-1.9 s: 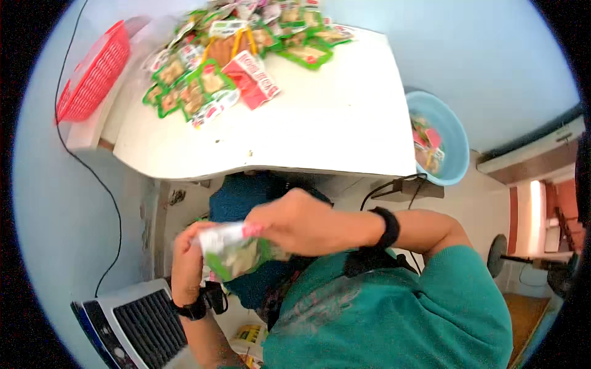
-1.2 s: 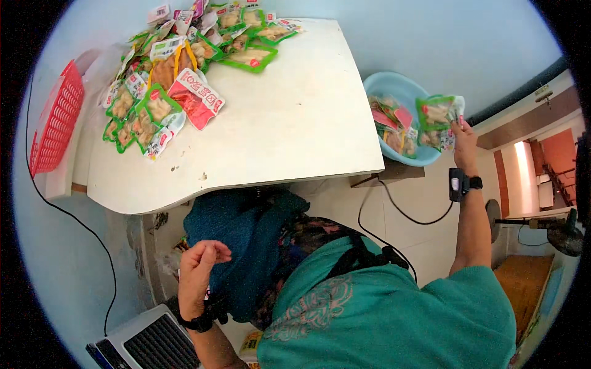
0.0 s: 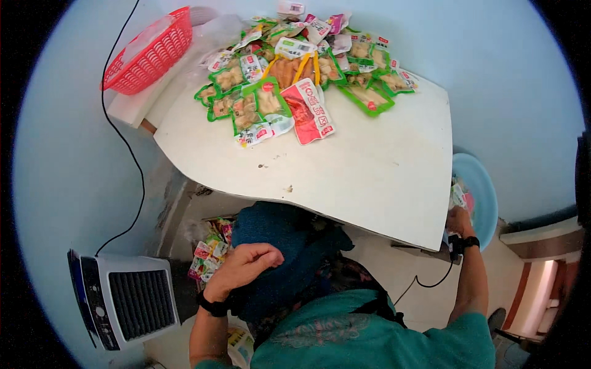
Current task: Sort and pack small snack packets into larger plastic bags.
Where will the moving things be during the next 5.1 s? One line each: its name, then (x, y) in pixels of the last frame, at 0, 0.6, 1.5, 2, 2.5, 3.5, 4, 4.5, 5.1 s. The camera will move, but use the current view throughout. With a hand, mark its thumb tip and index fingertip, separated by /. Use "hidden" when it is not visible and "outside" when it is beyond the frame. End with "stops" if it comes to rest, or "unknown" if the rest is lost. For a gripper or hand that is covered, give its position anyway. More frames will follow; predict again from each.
clear bag filled with green snack packets: (459, 196) (461, 202) (460, 216) stops
clear zip bag: hidden hidden (197, 76) (197, 76) (200, 70) (245, 119) (243, 138) (208, 142) (222, 166)
left hand: (277, 255)/(281, 261) (259, 229)/(265, 233) (186, 124)/(187, 114) (191, 101)/(187, 91) (202, 87)/(200, 85) (209, 147)/(207, 141) (220, 155)/(225, 159) (178, 158)/(194, 162) (172, 171)/(189, 176)
right hand: (452, 215)/(454, 208) (461, 208)/(458, 212) (281, 118)/(257, 138) (270, 140)/(249, 159) (268, 146)/(247, 165) (288, 114)/(250, 118) (288, 111)/(252, 127) (273, 133)/(269, 136) (276, 122)/(266, 130)

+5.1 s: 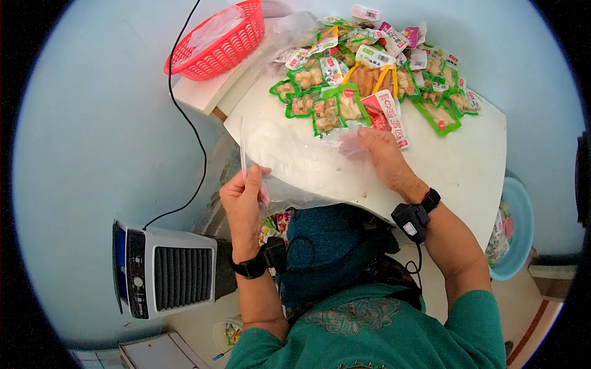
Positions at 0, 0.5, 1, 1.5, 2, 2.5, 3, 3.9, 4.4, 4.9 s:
clear zip bag: (303, 166) (305, 170) (305, 168) (307, 166) (310, 167) (310, 167) (302, 160) (320, 136) (317, 138) (304, 133)
left hand: (252, 166)/(267, 171) (259, 176)/(268, 181) (247, 176)/(256, 176) (255, 180)/(258, 181) (254, 178)/(259, 182) (259, 181)/(264, 179) (247, 180)/(245, 180) (333, 173)/(330, 165) (321, 164)/(319, 159) (295, 161)/(295, 155)
right hand: (356, 131)/(345, 136) (368, 125)/(362, 131) (370, 123)/(366, 129) (375, 121)/(373, 121) (378, 117)/(374, 121) (378, 120)/(374, 120) (375, 121)/(373, 116) (350, 146)/(345, 145) (349, 152)/(344, 146) (345, 160)/(339, 149)

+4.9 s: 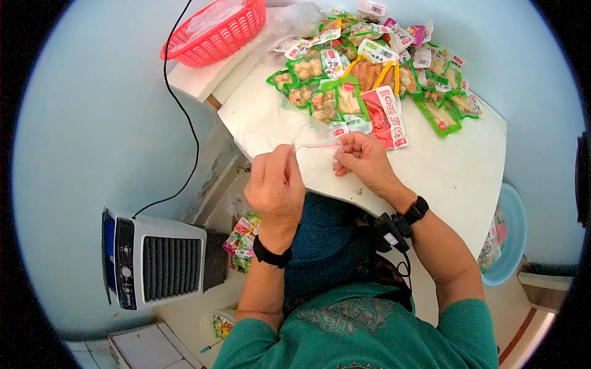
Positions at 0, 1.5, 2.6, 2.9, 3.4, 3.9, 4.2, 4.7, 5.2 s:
clear zip bag: (300, 125) (315, 133) (322, 138) (319, 137) (322, 134) (324, 138) (320, 142) (315, 136) (314, 142)
green snack packet with round pieces: (325, 109) (384, 182) (382, 188) (364, 182) (367, 180) (341, 169) (308, 159) (294, 151) (290, 156)
left hand: (289, 153)/(289, 147) (339, 160)/(337, 155) (346, 162)/(344, 158) (343, 160)/(342, 156) (343, 160)/(341, 155) (349, 163)/(347, 156) (352, 164)/(351, 157) (341, 156)/(340, 149) (346, 166)/(340, 157)
right hand: (341, 155)/(335, 144) (397, 232)/(392, 185) (415, 185)/(402, 180) (393, 172)/(378, 166) (397, 170)/(382, 166) (373, 167)/(360, 159) (338, 161)/(327, 158) (331, 161)/(328, 160) (374, 121)/(379, 118)

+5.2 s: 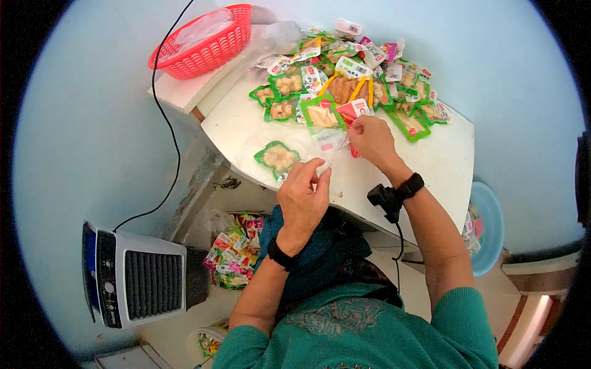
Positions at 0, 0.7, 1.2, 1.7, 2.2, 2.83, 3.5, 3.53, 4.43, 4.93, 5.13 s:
clear zip bag: (297, 150) (293, 152) (289, 152) (289, 151) (296, 151) (299, 149) (302, 151) (302, 151) (312, 151) stops
green snack packet with pale strips: (323, 120) (323, 120) (325, 135) (334, 140) (383, 180) (317, 158) (303, 143) (303, 143) (313, 147) stops
left hand: (327, 171)/(322, 163) (324, 184)/(322, 181) (319, 181)/(316, 179) (318, 180)/(315, 176) (318, 177)/(317, 168) (320, 174)/(319, 165) (324, 177)/(326, 167) (325, 177)/(327, 167) (331, 178)/(330, 170) stops
right hand: (350, 131)/(355, 129) (350, 135)/(351, 125) (360, 148)/(359, 139) (360, 142)/(368, 139) (415, 178)/(409, 163) (348, 157)/(339, 146) (323, 153)/(321, 137) (323, 154)/(322, 138) (337, 166)/(347, 147) (348, 185)/(346, 173) (328, 185)/(322, 164)

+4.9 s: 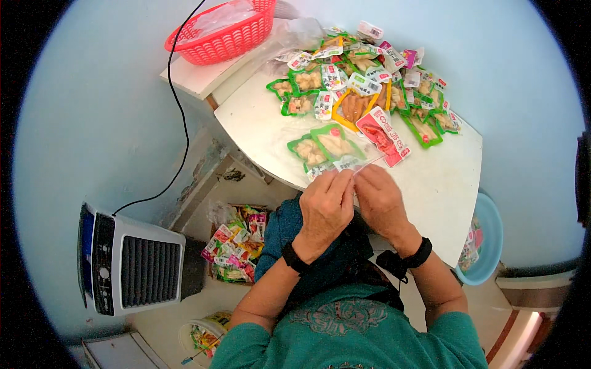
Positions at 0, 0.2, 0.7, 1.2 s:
clear zip bag: (331, 149) (329, 149) (329, 149) (317, 151)
green snack packet with pale strips: (337, 146) (335, 145) (325, 138) (313, 138)
left hand: (348, 179)/(348, 172) (344, 178)/(345, 171) (351, 181)/(352, 174) (360, 186)/(362, 177)
right hand: (361, 185)/(360, 172) (342, 183)/(337, 162) (329, 178)/(316, 152) (318, 179)/(302, 157)

